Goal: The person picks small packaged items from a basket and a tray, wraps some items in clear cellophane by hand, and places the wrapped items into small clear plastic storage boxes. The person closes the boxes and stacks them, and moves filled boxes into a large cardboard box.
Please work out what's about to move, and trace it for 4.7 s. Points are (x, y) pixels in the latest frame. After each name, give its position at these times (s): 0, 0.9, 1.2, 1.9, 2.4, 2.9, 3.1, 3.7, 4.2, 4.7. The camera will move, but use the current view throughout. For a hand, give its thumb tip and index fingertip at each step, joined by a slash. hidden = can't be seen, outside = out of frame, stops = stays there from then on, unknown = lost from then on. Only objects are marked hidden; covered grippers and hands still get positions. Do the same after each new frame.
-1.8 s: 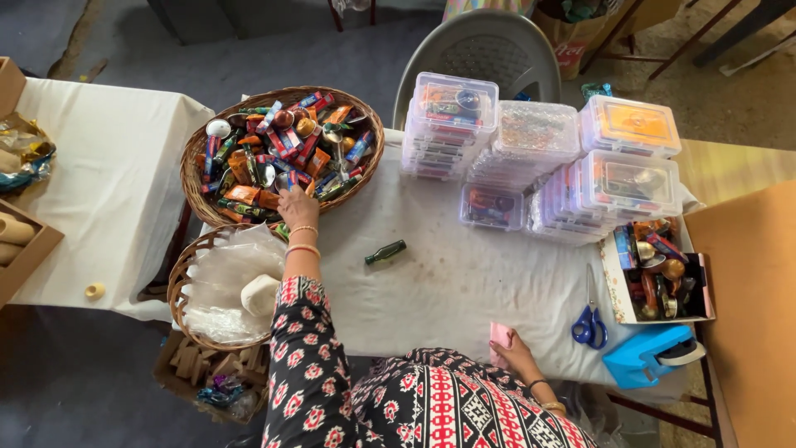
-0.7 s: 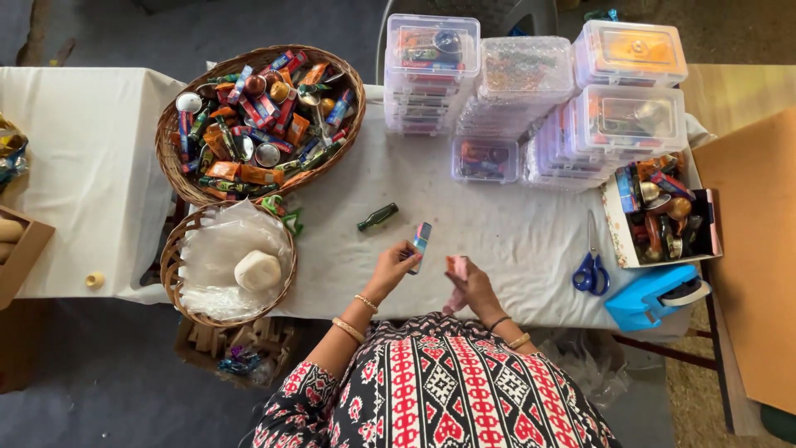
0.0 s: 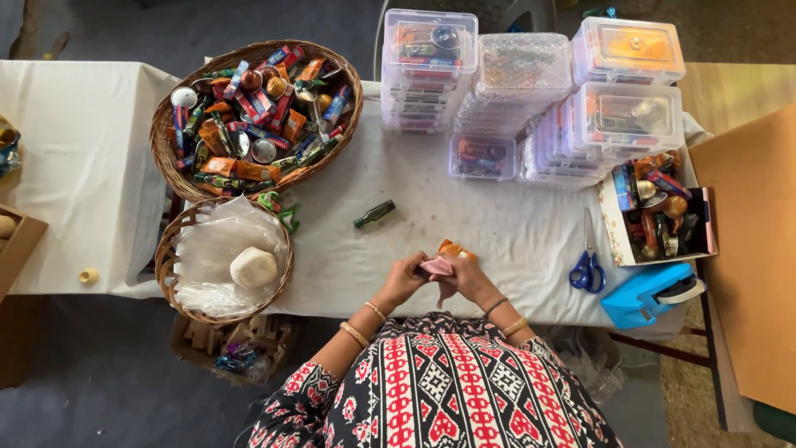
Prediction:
pink cloth: (439, 271) (467, 264) (445, 255) (459, 291) (461, 294) (463, 293) (463, 294) (476, 265) (452, 218) (449, 248)
dark green wrapped bar: (374, 214) (374, 214) (375, 215) (392, 216) stops
blue and red wrapped bar: (425, 268) (402, 234) (391, 234) stops
orange wrapped candy: (453, 250) (451, 253) (438, 245) (425, 226) stops
round gold foil sweet: (264, 151) (264, 151) (264, 151) (264, 151) (264, 151) (299, 162) (314, 166) (362, 181) (433, 243) (437, 248)
left hand: (434, 273)/(429, 264) (393, 249)/(393, 244) (370, 232)/(367, 216) (381, 229)/(380, 218) (300, 159)/(289, 147) (281, 159)/(267, 147) (270, 158)/(266, 153) (351, 180)/(349, 183) (425, 245)/(423, 245) (426, 251)/(427, 247)
right hand: (431, 274)/(429, 261) (465, 270)/(473, 249) (452, 259)/(457, 248) (450, 301)/(457, 270) (455, 304)/(461, 273) (453, 309)/(461, 277) (453, 309)/(461, 277) (463, 269)/(463, 253) (437, 225)/(422, 224) (449, 245)/(432, 243)

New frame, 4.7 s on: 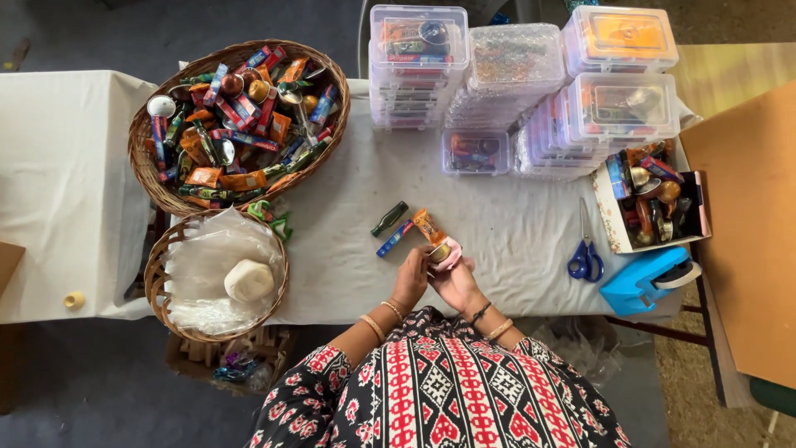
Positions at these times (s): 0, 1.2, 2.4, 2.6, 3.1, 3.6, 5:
pink cloth: (450, 255) (526, 299) (634, 241) (640, 234) stops
round gold foil sweet: (438, 254) (408, 243) stops
left hand: (427, 257)/(428, 253) (403, 277)/(411, 255) (252, 306)/(253, 304) (199, 283)/(184, 278) (189, 265)/(178, 267) (198, 257)/(190, 260) (403, 246)/(400, 247)
right hand: (450, 248)/(432, 247) (519, 295)/(523, 295) (594, 248)/(607, 238) (561, 250)/(572, 247) (523, 274)/(529, 267) (515, 271)/(520, 261) (462, 242)/(478, 225)

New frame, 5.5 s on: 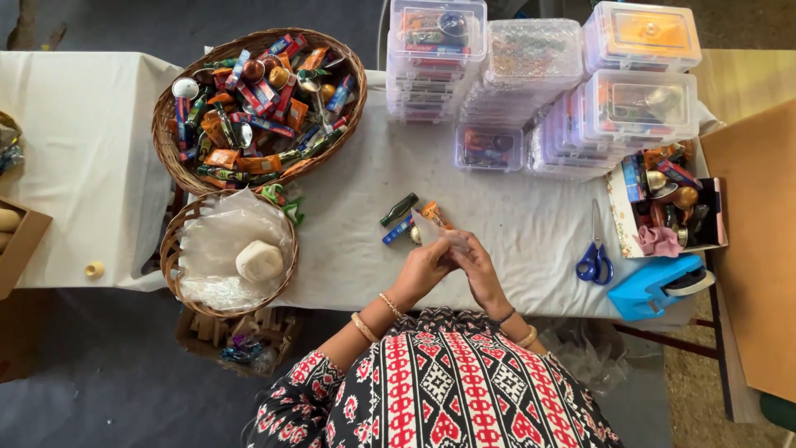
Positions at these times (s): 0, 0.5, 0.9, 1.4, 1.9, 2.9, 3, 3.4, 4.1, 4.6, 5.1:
blue and red wrapped bar: (398, 229) (398, 229) (398, 229) (398, 229) (398, 229) (398, 229) (398, 229) (394, 222) (446, 247) (419, 232) (417, 226)
clear cellophane bag: (438, 236) (454, 257) (401, 242) (427, 233) (440, 241) (384, 242) (369, 242) (367, 253) (384, 229) (411, 226) (418, 210)
left hand: (457, 261)/(447, 253) (443, 249)/(433, 251) (454, 266)/(452, 259) (464, 273)/(460, 252) (430, 240)/(424, 203) (349, 223)/(355, 207) (331, 224)/(339, 210) (319, 235)/(336, 223) (335, 212)/(349, 199) (390, 215)/(391, 189) (394, 211)/(401, 197)
right hand: (453, 251)/(448, 232) (467, 254)/(477, 240) (452, 280)/(442, 263) (460, 259)/(446, 243) (435, 266)/(437, 244) (433, 281)/(426, 280) (442, 262)/(436, 259) (419, 223)/(402, 211) (462, 258)/(460, 245) (437, 253)/(436, 233) (433, 250)/(429, 231)

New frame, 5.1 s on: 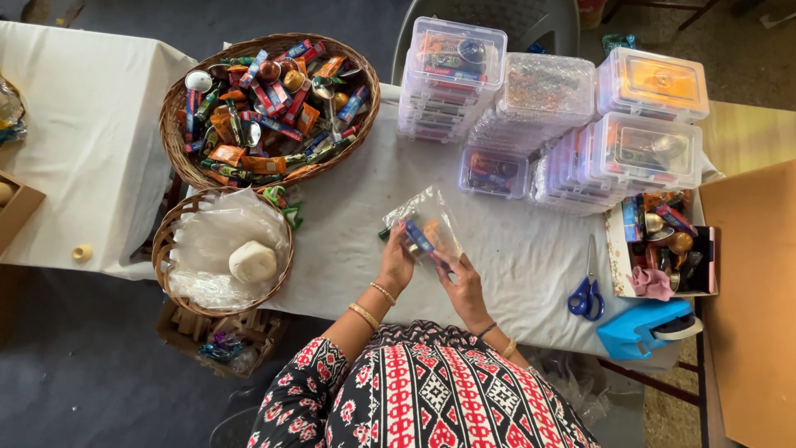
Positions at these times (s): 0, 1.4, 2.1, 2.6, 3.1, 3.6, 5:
dark green wrapped bar: (387, 231) (387, 231) (440, 231) (490, 251) (449, 246) (420, 228) (406, 221)
blue and red wrapped bar: (422, 243) (354, 257) (385, 244) (400, 237) stops
orange wrapped candy: (434, 233) (453, 223) (464, 231) stops
round gold foil sweet: hidden (434, 244) (447, 226) stops
clear cellophane bag: (425, 228) (359, 241) (384, 232) (394, 225) (397, 227) (405, 230) (405, 227)
left hand: (400, 226)/(409, 213) (354, 254)/(347, 249) (386, 237)/(376, 233) (400, 243)/(375, 232) (390, 250)/(379, 219) stops
right hand: (437, 269)/(435, 250) (436, 256)/(437, 243) (453, 251)/(457, 234) (477, 262)/(480, 252) (452, 248)/(462, 242) (435, 243)/(439, 238) (428, 232)/(445, 216)

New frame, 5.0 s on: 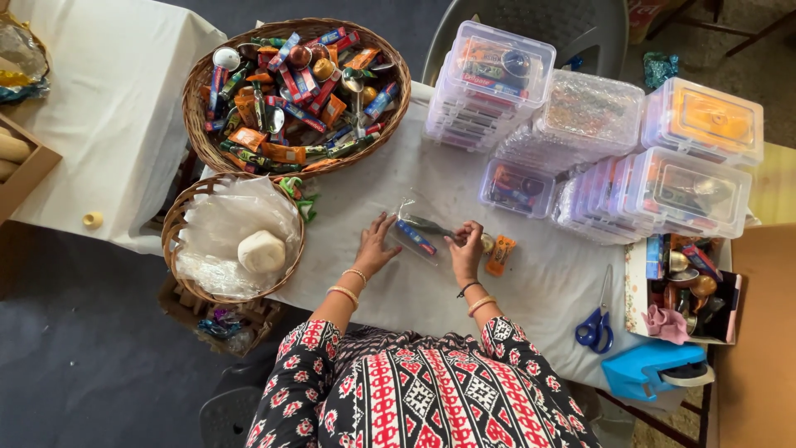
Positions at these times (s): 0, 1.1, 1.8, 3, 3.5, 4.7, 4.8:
dark green wrapped bar: (428, 225) (421, 228) (419, 230) (412, 229) stops
orange wrapped candy: (500, 255) (500, 255) (500, 255) (500, 255) (500, 255) (462, 248) (455, 243)
right hand: (445, 236)/(465, 222) (442, 237)/(444, 239) (440, 242)/(437, 234) (422, 252)/(419, 226) (426, 253)/(432, 232) (465, 252)/(472, 244) (457, 246)/(462, 237)

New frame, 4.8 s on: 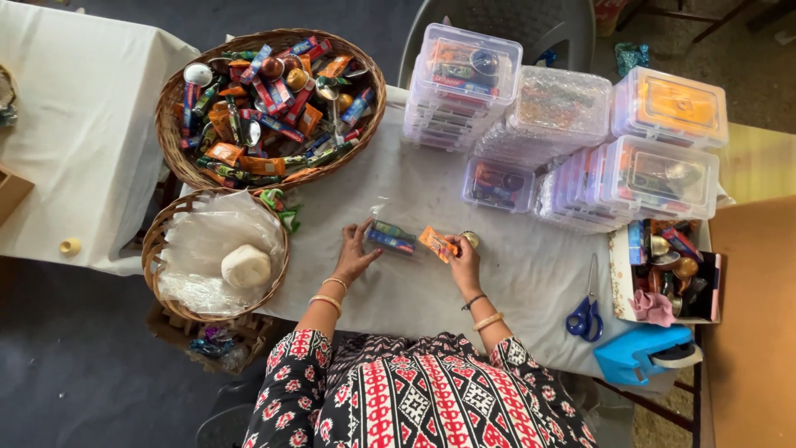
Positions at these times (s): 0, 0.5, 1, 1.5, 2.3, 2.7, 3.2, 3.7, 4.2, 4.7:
orange wrapped candy: (438, 244) (413, 222) (395, 215) stops
round gold foil sweet: (469, 239) (469, 239) (464, 239) (429, 237) (416, 223) (411, 217) (421, 221) stops
clear cellophane bag: (394, 230) (396, 229) (394, 225) (393, 225) (393, 222) (395, 223) (397, 221) (421, 234) stops
left hand: (382, 252)/(371, 217) (381, 253)/(370, 219) (382, 253)/(371, 218) (380, 253)/(369, 216) (380, 252)/(368, 216) (381, 253)/(370, 217) (384, 254)/(372, 218) (396, 278)/(393, 240) (391, 291)/(390, 254) (387, 295)/(385, 262)
right hand: (443, 246)/(448, 238) (436, 221)/(443, 212) (451, 241)/(459, 226) (419, 246)/(429, 226) (416, 232)/(431, 221) (421, 225)/(414, 218) (422, 224)/(417, 220) (456, 250)/(460, 241) (487, 327)/(497, 304) (487, 344)/(498, 316)

